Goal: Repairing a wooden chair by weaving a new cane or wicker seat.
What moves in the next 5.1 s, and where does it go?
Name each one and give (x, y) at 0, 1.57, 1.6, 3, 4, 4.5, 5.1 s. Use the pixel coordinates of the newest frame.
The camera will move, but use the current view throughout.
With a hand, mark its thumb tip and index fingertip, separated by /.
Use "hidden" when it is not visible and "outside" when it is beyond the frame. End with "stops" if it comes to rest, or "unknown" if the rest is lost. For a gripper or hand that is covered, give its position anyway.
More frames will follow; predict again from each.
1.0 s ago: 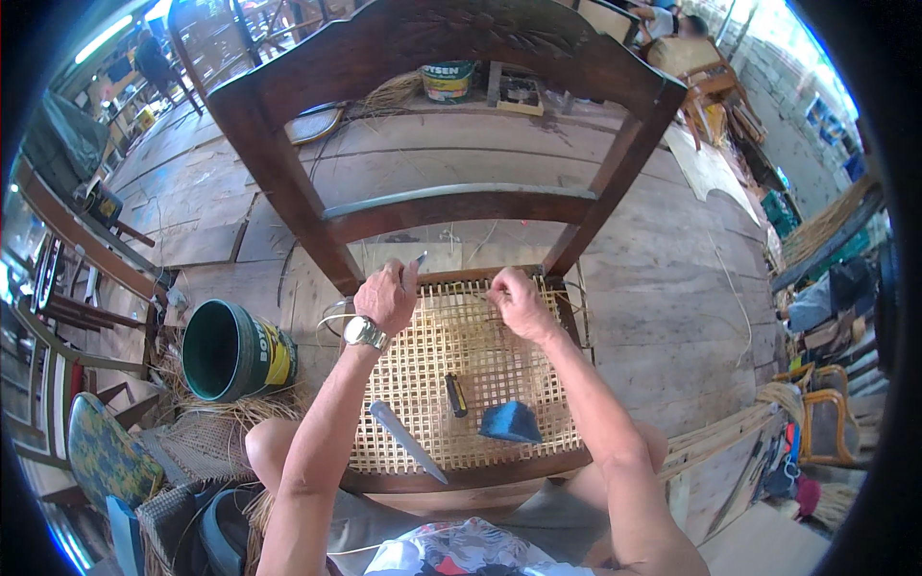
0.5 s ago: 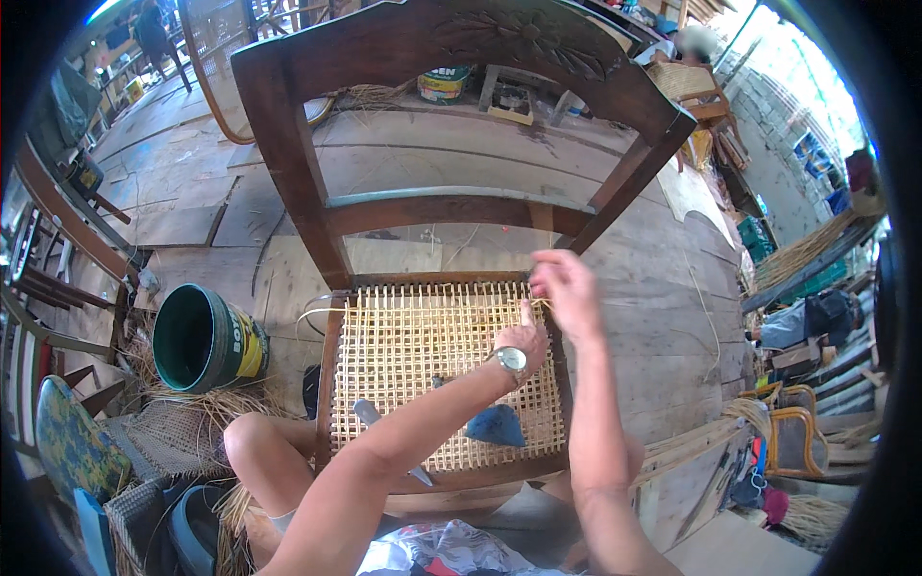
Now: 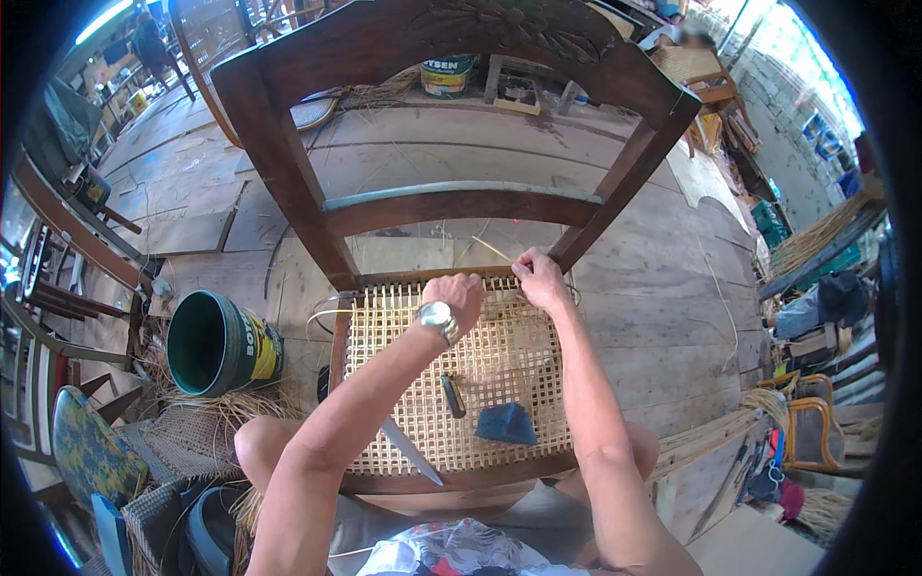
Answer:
thin cane strand: (497, 252) (490, 271) (490, 269) (537, 296) (517, 297) (525, 301) (535, 306)
small metal weaving pick: hidden hidden hidden hidden hidden (351, 285) (459, 289)
left hand: (477, 293)/(468, 293) (496, 298)/(482, 298) (497, 297)/(484, 296) (497, 299)/(485, 289) (498, 292)/(483, 290) (345, 284)/(328, 296) (452, 285)/(446, 286)
right hand: (515, 265)/(520, 266) (504, 281)/(513, 276) (506, 281)/(515, 276) (557, 301)/(555, 297) (526, 300)/(530, 294) (522, 295)/(519, 281) (558, 288)/(556, 285)

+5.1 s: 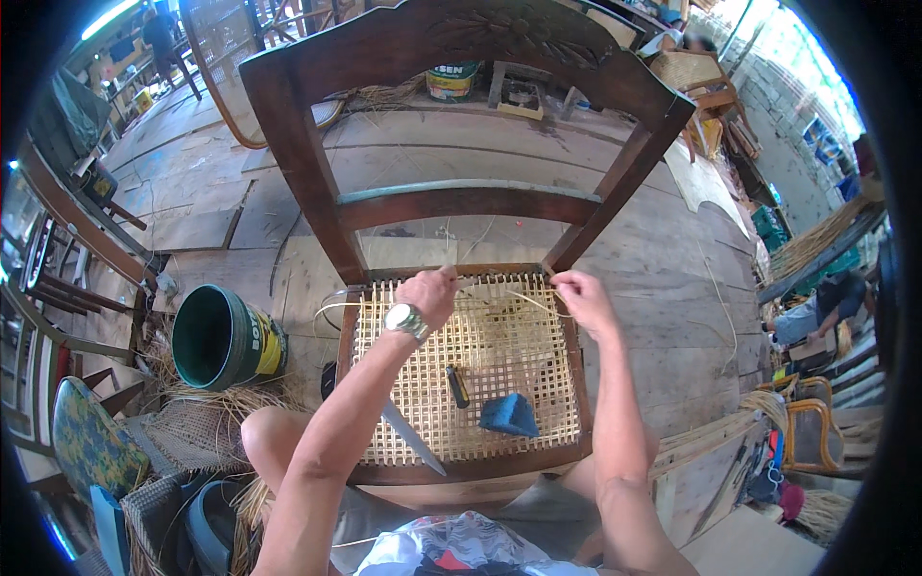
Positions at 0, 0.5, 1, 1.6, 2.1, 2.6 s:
thin cane strand: (534, 302) (475, 273) (479, 271) (484, 268) (525, 274) (527, 294)
small metal weaving pick: (461, 285) (467, 293) (473, 299) (479, 291) hidden hidden
left hand: (454, 281)/(448, 283) (471, 290)/(463, 291) (474, 298)/(459, 300) (479, 295)/(464, 296) stops
right hand: (557, 285)/(554, 282) (484, 281)/(494, 280) (488, 283)/(498, 276) (495, 282)/(507, 279) (539, 286)/(535, 290) (537, 294)/(537, 292)

